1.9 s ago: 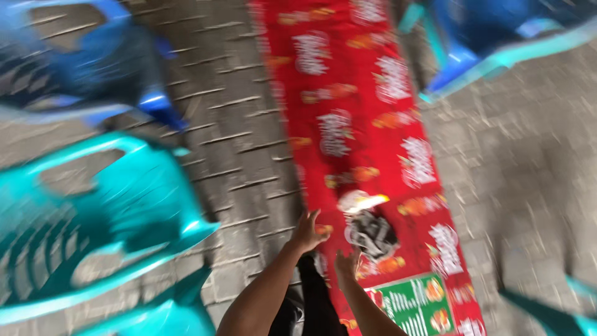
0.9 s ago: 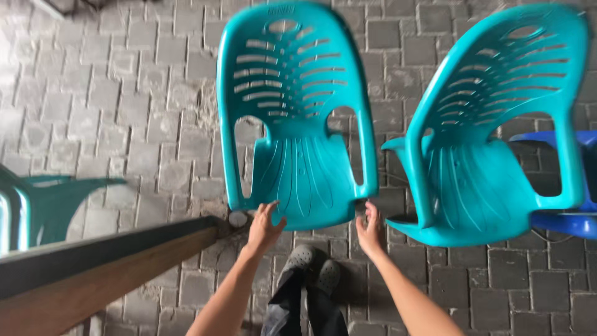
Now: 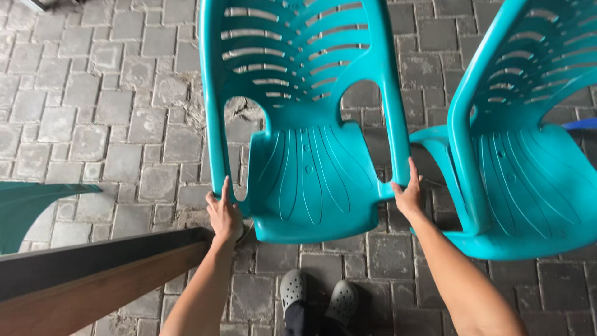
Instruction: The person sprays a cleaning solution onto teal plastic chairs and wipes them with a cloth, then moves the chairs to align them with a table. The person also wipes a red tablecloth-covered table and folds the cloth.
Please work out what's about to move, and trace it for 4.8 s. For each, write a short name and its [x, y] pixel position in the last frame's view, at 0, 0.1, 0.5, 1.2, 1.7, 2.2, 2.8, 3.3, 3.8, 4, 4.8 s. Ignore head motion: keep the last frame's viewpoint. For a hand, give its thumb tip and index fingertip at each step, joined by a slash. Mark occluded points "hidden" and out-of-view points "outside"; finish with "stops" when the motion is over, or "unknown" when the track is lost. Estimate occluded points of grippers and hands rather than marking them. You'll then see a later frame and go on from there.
teal plastic chair: [306, 126] [306, 127] [305, 157] [301, 185] [287, 192] stops
teal plastic chair: [518, 135] [518, 135] [518, 135] [518, 135] [518, 135] [518, 135] [528, 123] [519, 136] [501, 182] [509, 182] [485, 191]
left hand: [238, 201]/[225, 166] [238, 204]/[226, 169] [226, 252]/[218, 217] [219, 290]/[215, 249] [311, 269]/[305, 238] [520, 257]/[513, 224] [506, 225]/[487, 189] [473, 221]/[461, 184] [446, 291]/[431, 257] [449, 285]/[437, 251] outside
right hand: [388, 177]/[410, 146] [390, 181]/[411, 150] [391, 239]/[414, 211] [385, 286]/[410, 253] [434, 266]/[456, 235] outside outside outside outside outside outside

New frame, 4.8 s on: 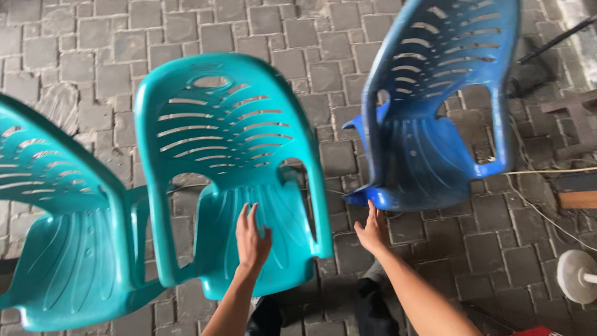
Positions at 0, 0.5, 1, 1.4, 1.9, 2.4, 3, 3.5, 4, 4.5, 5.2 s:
blue plastic chair: [431, 117] [431, 117] [418, 116] [408, 124] [407, 141] [408, 152] [339, 195] stops
left hand: [265, 227]/[255, 204] [401, 190]/[396, 166] [390, 185]/[380, 164] [382, 173]/[376, 156] [373, 210]/[370, 198] [372, 241]/[368, 223] [317, 334]/outside outside outside outside outside
right hand: [353, 219]/[370, 193] [456, 190]/[467, 166] [493, 173]/[504, 154] [483, 156]/[503, 129] [487, 186]/[502, 161] [487, 214]/[500, 187] [339, 286]/[317, 277] outside outside outside outside

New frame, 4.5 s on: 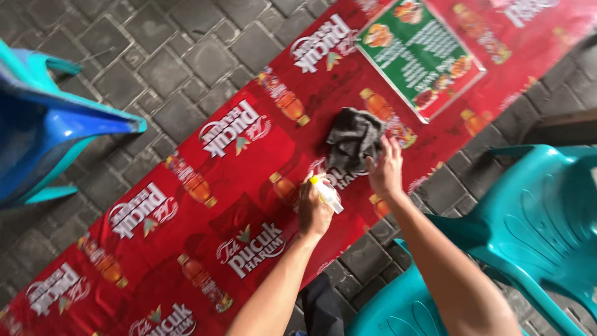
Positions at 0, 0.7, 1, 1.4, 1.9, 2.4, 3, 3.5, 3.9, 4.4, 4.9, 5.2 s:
spray bottle with yellow nozzle: [325, 193] [230, 208] stops
dark grey cloth: [354, 139] [267, 168] stops
left hand: [335, 189]/[329, 175] [264, 214]/[225, 188] [226, 300]/[222, 294] outside outside outside outside outside outside outside outside outside
right hand: [361, 151]/[379, 125] [276, 216]/[283, 185] [273, 291]/[275, 275] outside outside outside outside outside outside outside outside outside

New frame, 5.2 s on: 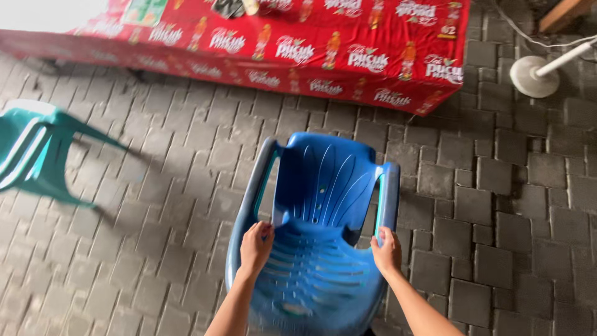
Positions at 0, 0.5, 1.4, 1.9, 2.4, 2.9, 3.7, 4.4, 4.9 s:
blue plastic chair: [315, 229] [321, 226] [322, 233] [318, 241] [318, 239] [312, 250] [324, 218] [318, 237] [321, 236]
teal plastic chair: [296, 236] [296, 236] [296, 236] [296, 236] [296, 236] [296, 236] [290, 313] [310, 220] [310, 220]
left hand: [273, 225]/[271, 225] [264, 204]/[258, 189] [261, 207]/[248, 180] [262, 218]/[247, 191] [257, 260]/[257, 245] outside [276, 327]/[279, 318] [263, 244]/[260, 222] [264, 215]/[247, 188]
right hand: [370, 229]/[379, 219] [380, 218]/[404, 200] [391, 234]/[417, 212] [380, 243]/[406, 221] [294, 297]/[295, 291] [276, 325]/[283, 322] [298, 274]/[310, 276] [360, 254]/[368, 239] [380, 231]/[407, 208]

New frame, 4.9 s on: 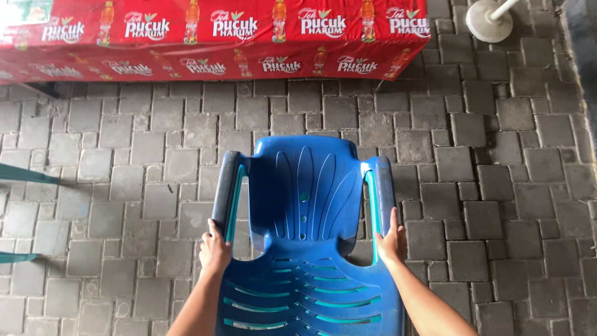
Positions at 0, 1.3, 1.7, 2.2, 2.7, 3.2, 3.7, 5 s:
blue plastic chair: [306, 241] [269, 287] [205, 269] [72, 230] [19, 217] [45, 235] [121, 244] [118, 273]
left hand: [234, 239]/[206, 211] [90, 276]/outside outside outside outside outside [35, 248]/[9, 226] outside
right hand: [371, 227]/[397, 194] [437, 205]/[523, 143] [369, 195]/[433, 132] [200, 162]/[186, 98] [109, 119]/[85, 41] [134, 195]/[132, 154] [185, 230]/[193, 196] outside

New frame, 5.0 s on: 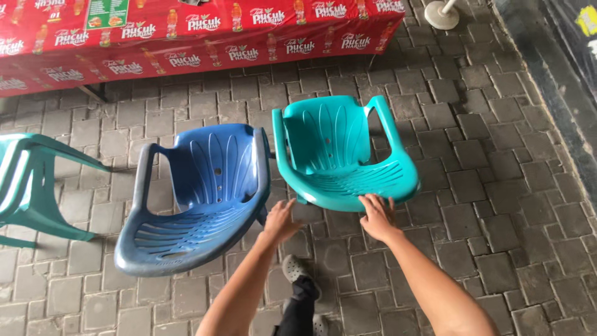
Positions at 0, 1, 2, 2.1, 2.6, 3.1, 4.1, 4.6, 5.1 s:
blue plastic chair: [201, 201] [201, 201] [201, 201] [201, 201] [201, 201] [202, 200] [198, 213] stops
teal plastic chair: [340, 159] [365, 177] [386, 178] [388, 174] [406, 173] [406, 173] [406, 173] [406, 173] hidden
left hand: [309, 217]/[297, 189] [387, 225]/[390, 195] [417, 217]/[409, 186] [383, 224]/[374, 190] [201, 253]/[194, 216] [185, 262]/[194, 235] [291, 158]/[279, 141] [257, 73]/[251, 70] [240, 19]/[236, 19]
right hand: [359, 212]/[356, 190] [447, 206]/[430, 192] [492, 221]/[461, 192] [473, 223]/[438, 186] [268, 220]/[255, 198] [222, 242]/[210, 230] [322, 148]/[322, 141] [303, 71]/[305, 72] [280, 16]/[280, 17]

